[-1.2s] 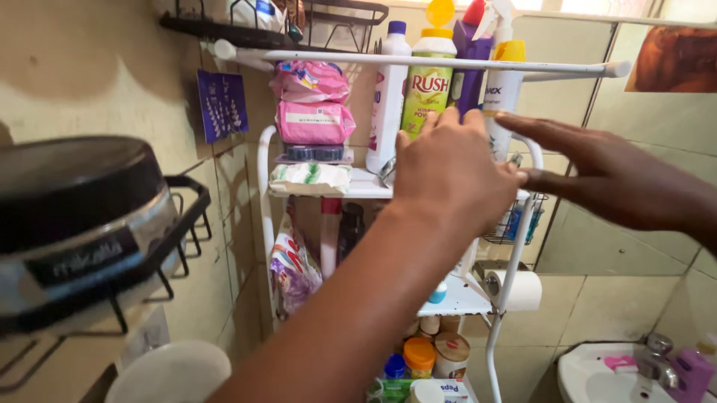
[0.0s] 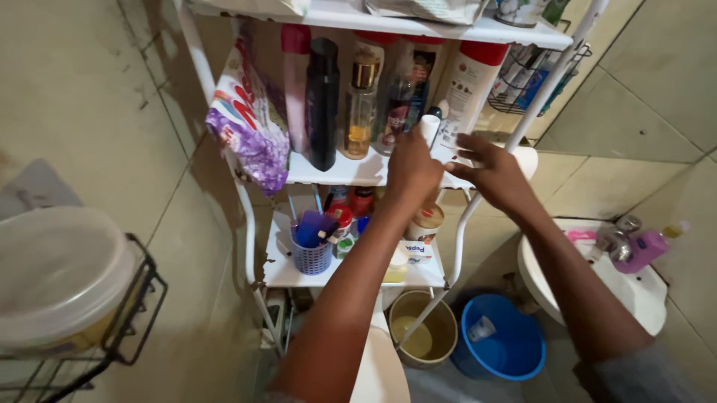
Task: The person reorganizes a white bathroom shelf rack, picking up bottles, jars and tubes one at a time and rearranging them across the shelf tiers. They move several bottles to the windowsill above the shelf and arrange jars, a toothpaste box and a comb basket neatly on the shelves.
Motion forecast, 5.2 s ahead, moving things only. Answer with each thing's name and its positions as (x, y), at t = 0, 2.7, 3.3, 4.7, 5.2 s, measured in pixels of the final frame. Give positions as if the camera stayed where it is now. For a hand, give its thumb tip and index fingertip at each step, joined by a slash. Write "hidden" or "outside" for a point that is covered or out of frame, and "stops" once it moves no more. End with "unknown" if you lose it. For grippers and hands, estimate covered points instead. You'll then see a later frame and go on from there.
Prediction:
white roll-on deodorant with turquoise cap: (428, 131) hidden outside outside outside
left hand: (440, 161)/(420, 131) outside outside outside outside
right hand: (449, 166)/(460, 138) outside outside outside outside

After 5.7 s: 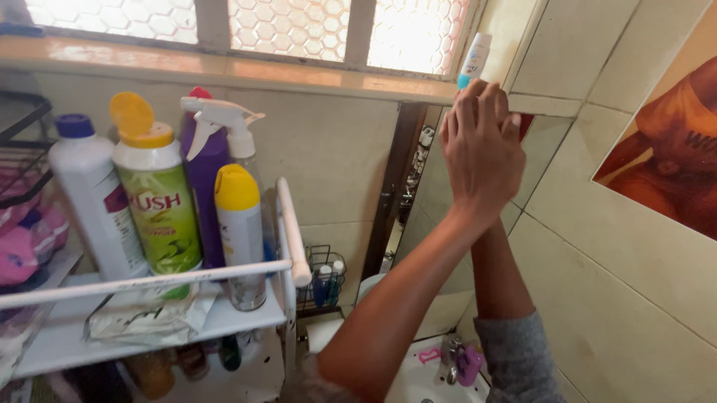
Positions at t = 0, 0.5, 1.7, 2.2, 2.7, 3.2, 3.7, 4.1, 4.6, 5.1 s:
dark green roll-on deodorant: (230, 351) (230, 351) (246, 334) (251, 363) (355, 359) (450, 95) (456, 46) (447, 55) (452, 56) (450, 66)
left hand: (515, 117)/(496, 85) (388, 314)/(381, 286) (244, 343)/(241, 329) (252, 377)/(242, 360) (375, 352)/(359, 332) (450, 94)/(436, 93) (456, 59)/(445, 51) (441, 63)/(433, 58) (451, 70)/(436, 62) (456, 55)/(452, 46)
right hand: (475, 105)/(492, 79) (370, 270)/(372, 244) (254, 347)/(260, 334) (268, 370)/(273, 350) (404, 319)/(404, 302) (459, 103)/(462, 79) (456, 62)/(467, 47) (442, 68)/(456, 59) (444, 67)/(458, 62) (454, 68)/(457, 60)

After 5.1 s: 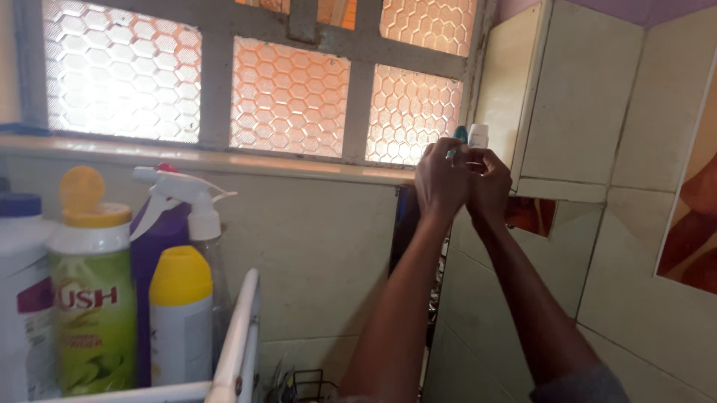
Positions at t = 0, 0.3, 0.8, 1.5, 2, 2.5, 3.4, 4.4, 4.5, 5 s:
clear spray bottle with maroon label: outside outside outside outside outside outside (456, 139) (431, 118) stops
left hand: (463, 144)/(458, 137) (492, 186)/(475, 169) outside outside outside outside (451, 182)/(419, 177) (442, 146)/(423, 142) (438, 144)/(423, 142) (444, 147)/(434, 147)
right hand: (463, 164)/(466, 156) (485, 198)/(462, 185) outside outside outside outside (443, 209)/(463, 186) (428, 158)/(434, 151) (428, 156)/(432, 151) (425, 154)/(428, 151)

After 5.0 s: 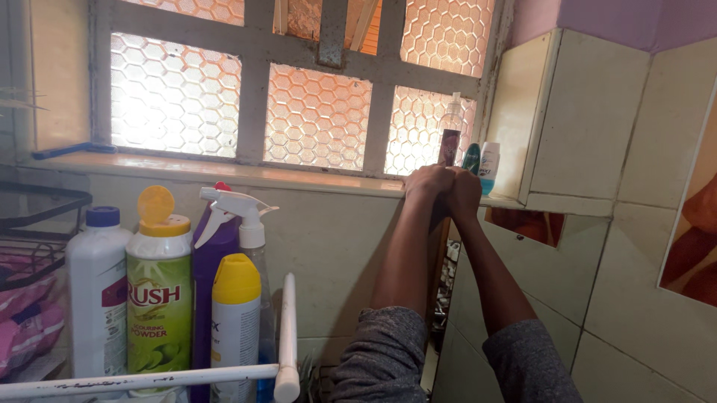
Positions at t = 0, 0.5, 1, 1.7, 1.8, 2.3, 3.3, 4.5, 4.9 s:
white Rexona roll-on deodorant: outside outside outside outside outside outside (477, 180) (454, 165) (453, 165)
left hand: (459, 166)/(450, 164) (449, 177)/(443, 160) outside/(431, 395) outside outside outside (452, 204)/(456, 183) (457, 172)/(439, 162) (442, 172)/(440, 159)
right hand: (440, 170)/(443, 166) (452, 181)/(456, 170) (442, 384)/(452, 375) outside outside outside (476, 205)/(486, 181) (455, 189)/(469, 182) (458, 198)/(465, 187)

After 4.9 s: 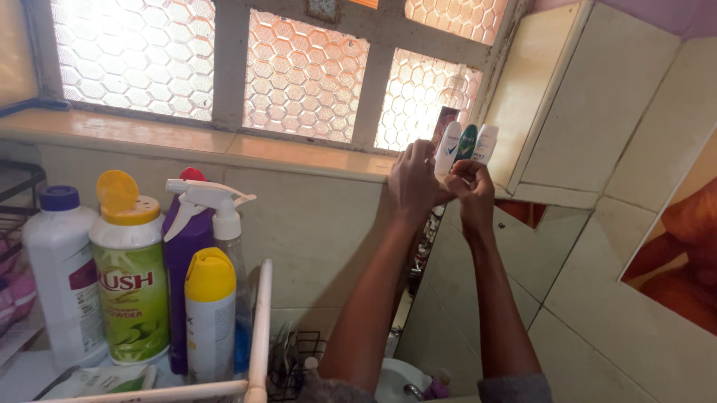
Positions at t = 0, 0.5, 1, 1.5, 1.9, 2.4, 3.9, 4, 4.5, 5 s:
white lotion bottle with red cap: outside outside outside (265, 374) (261, 378) outside (445, 93) (441, 94) (424, 96) (424, 96)
left hand: (436, 154)/(435, 141) outside outside (257, 388)/(237, 366) outside/(246, 383) outside (415, 149)/(404, 129) (416, 146)/(404, 127) (417, 145)/(397, 136) (410, 143)/(401, 142)
right hand: (448, 176)/(457, 165) outside/(448, 396) outside outside/(289, 378) outside/(277, 394) outside (418, 145)/(451, 134) (417, 142)/(448, 133) (413, 143)/(434, 130) (422, 142)/(433, 128)

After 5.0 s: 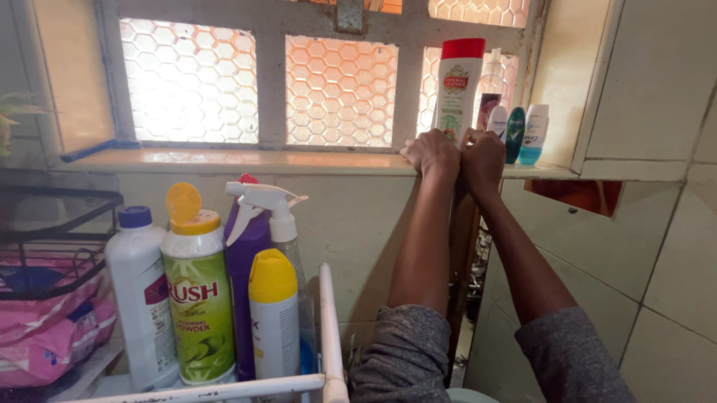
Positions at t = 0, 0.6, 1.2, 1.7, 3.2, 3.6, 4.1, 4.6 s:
blue body wash bottle with red cap: outside outside outside outside outside outside (503, 163) (455, 62)
left hand: (449, 141)/(438, 141) (473, 157)/(468, 158) outside outside outside outside (470, 220)/(441, 194) (435, 119)/(425, 113)
right hand: (461, 140)/(470, 125) (481, 161)/(494, 158) outside outside outside outside (499, 211)/(502, 185) (446, 112)/(472, 93)

